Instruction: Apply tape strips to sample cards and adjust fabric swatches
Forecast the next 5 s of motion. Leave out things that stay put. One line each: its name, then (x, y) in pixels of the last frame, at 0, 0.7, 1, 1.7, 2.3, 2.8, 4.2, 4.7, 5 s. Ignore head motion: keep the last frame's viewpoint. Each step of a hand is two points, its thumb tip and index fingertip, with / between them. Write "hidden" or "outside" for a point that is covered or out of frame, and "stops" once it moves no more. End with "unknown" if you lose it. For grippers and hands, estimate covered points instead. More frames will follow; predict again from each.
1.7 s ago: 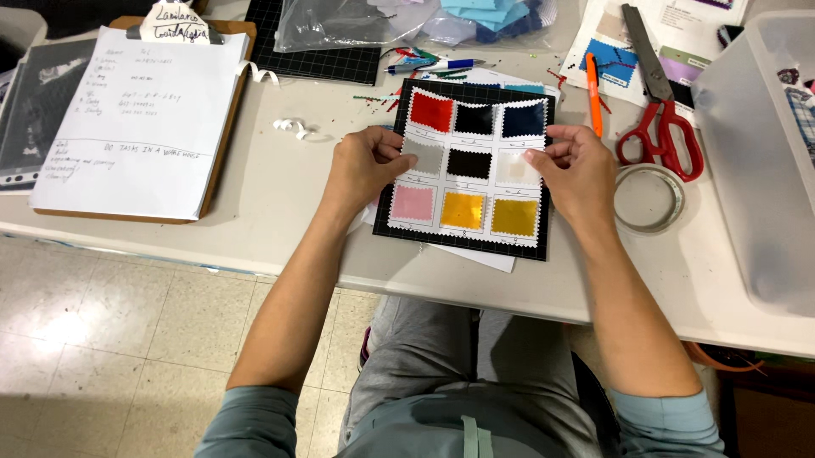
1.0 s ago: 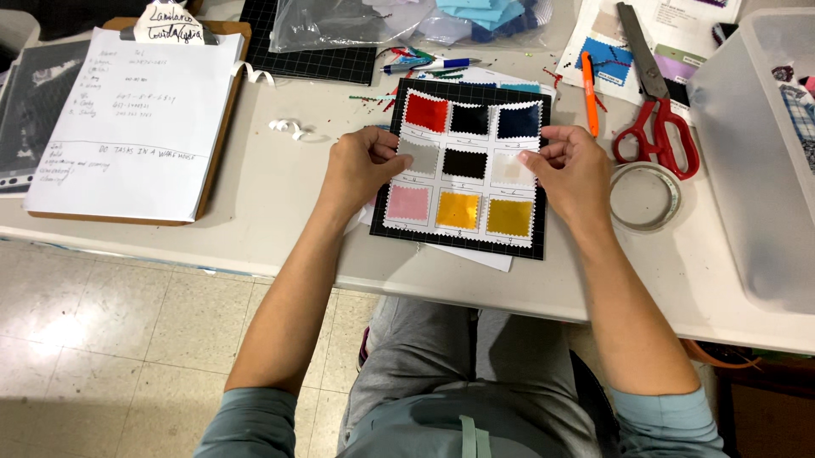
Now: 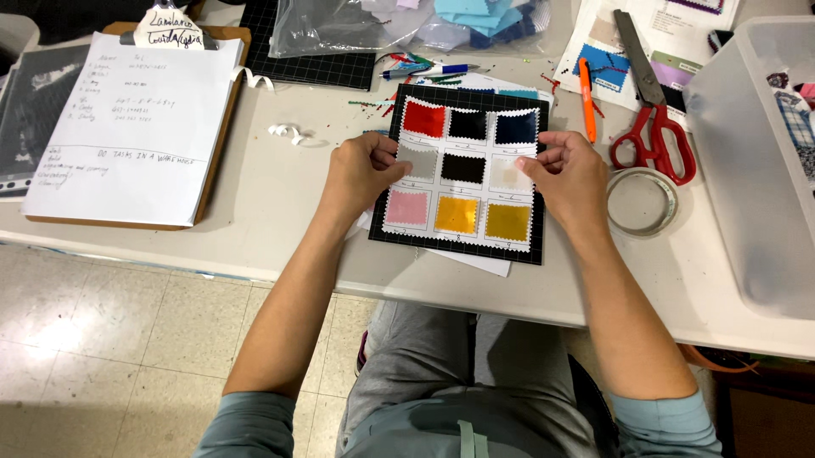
left hand: (403, 170)/(395, 153) (403, 170)/(402, 140) stops
right hand: (521, 164)/(542, 141) (523, 164)/(529, 141) (523, 165)/(530, 140) (523, 165)/(531, 140) (522, 164)/(531, 140) stops

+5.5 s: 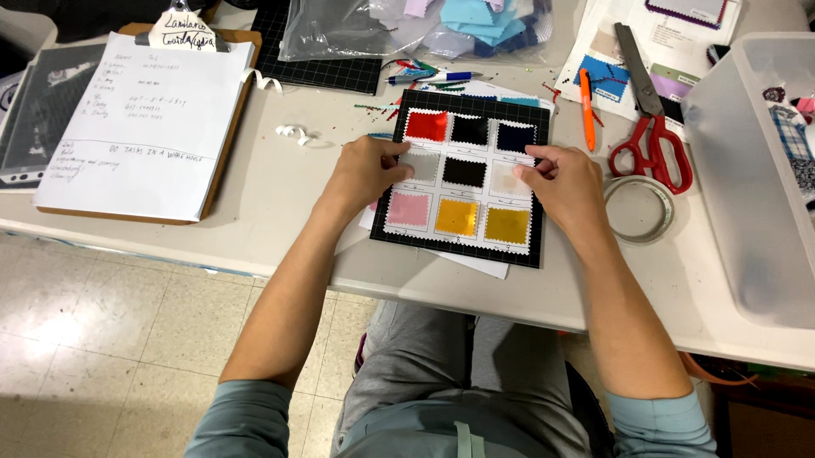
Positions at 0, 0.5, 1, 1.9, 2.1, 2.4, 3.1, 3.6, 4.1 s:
swatch card with red, black, pink and gold fabrics: (463, 174) (461, 177) (468, 178) (468, 181) (467, 178) (468, 171) (467, 173) (479, 144) (472, 26)
black grid backing sheet: (462, 177) (462, 177) (462, 177) (462, 177) (462, 177) (462, 177) (466, 171) (481, 139) (473, 14)
left hand: (403, 172)/(405, 145) (459, 151)/(446, 119) (476, 161)/(475, 123) (478, 174)/(477, 125) (460, 173)/(444, 130) (445, 142)/(431, 111) (405, 158)/(394, 124) (419, 130)/(414, 129) (384, 43)/(399, 42)
right hand: (521, 173)/(527, 149) (456, 165)/(465, 130) (490, 151)/(506, 119) (477, 171)/(501, 134) (452, 207)/(487, 151) (503, 160)/(531, 122) (539, 143)/(564, 125) (580, 109)/(574, 103) (572, 33)/(561, 25)

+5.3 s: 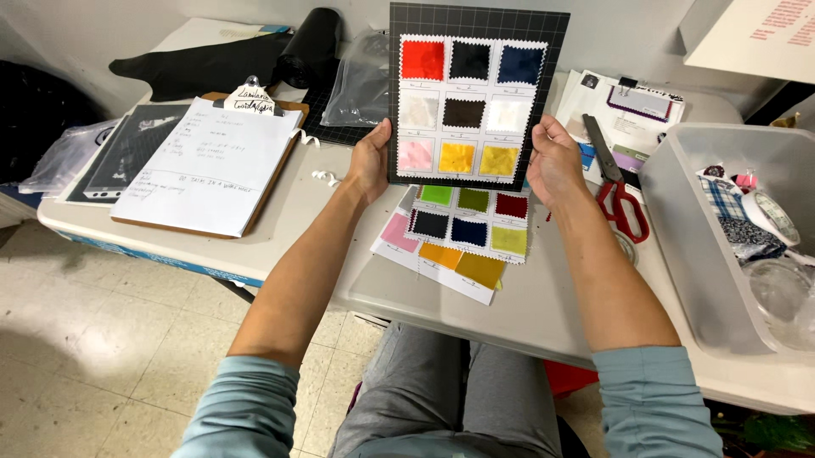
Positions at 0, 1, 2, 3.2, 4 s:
swatch card with red, black, pink and gold fabrics: (463, 113) (262, 181) (252, 187) stops
black grid backing sheet: (466, 102) (260, 181) (251, 189) stops
stack of black grid sheets: (334, 127) (334, 127) (334, 127) (333, 116) (347, 103)
left hand: (390, 118)/(407, 111) (201, 190)/(203, 194) (462, 250)/(458, 220) (321, 154)/(321, 128) (308, 123)/(302, 99)
right hand: (537, 124)/(528, 114) (525, 184)/(533, 178) (519, 192)/(544, 180) (370, 143)/(371, 130) (400, 101)/(405, 112)

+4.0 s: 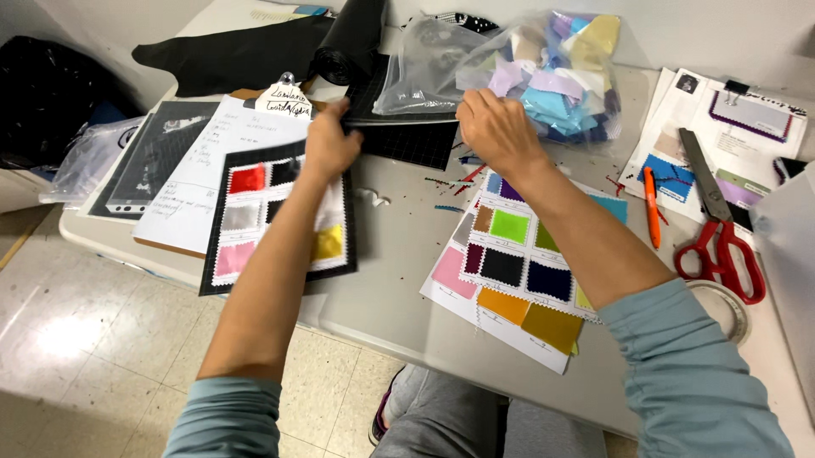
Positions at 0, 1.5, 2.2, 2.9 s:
black grid backing sheet: (388, 112) (381, 126) (344, 177) (299, 365)
stack of black grid sheets: (405, 114) (405, 94) (442, 149) (442, 149)
left hand: (355, 131)/(348, 102) (358, 137)/(355, 116) (274, 177)/(283, 160) (190, 450)/(187, 395)
right hand: (470, 113)/(475, 128) (386, 76)/(399, 83) (478, 217)/(473, 203) (394, 378)/(410, 394)

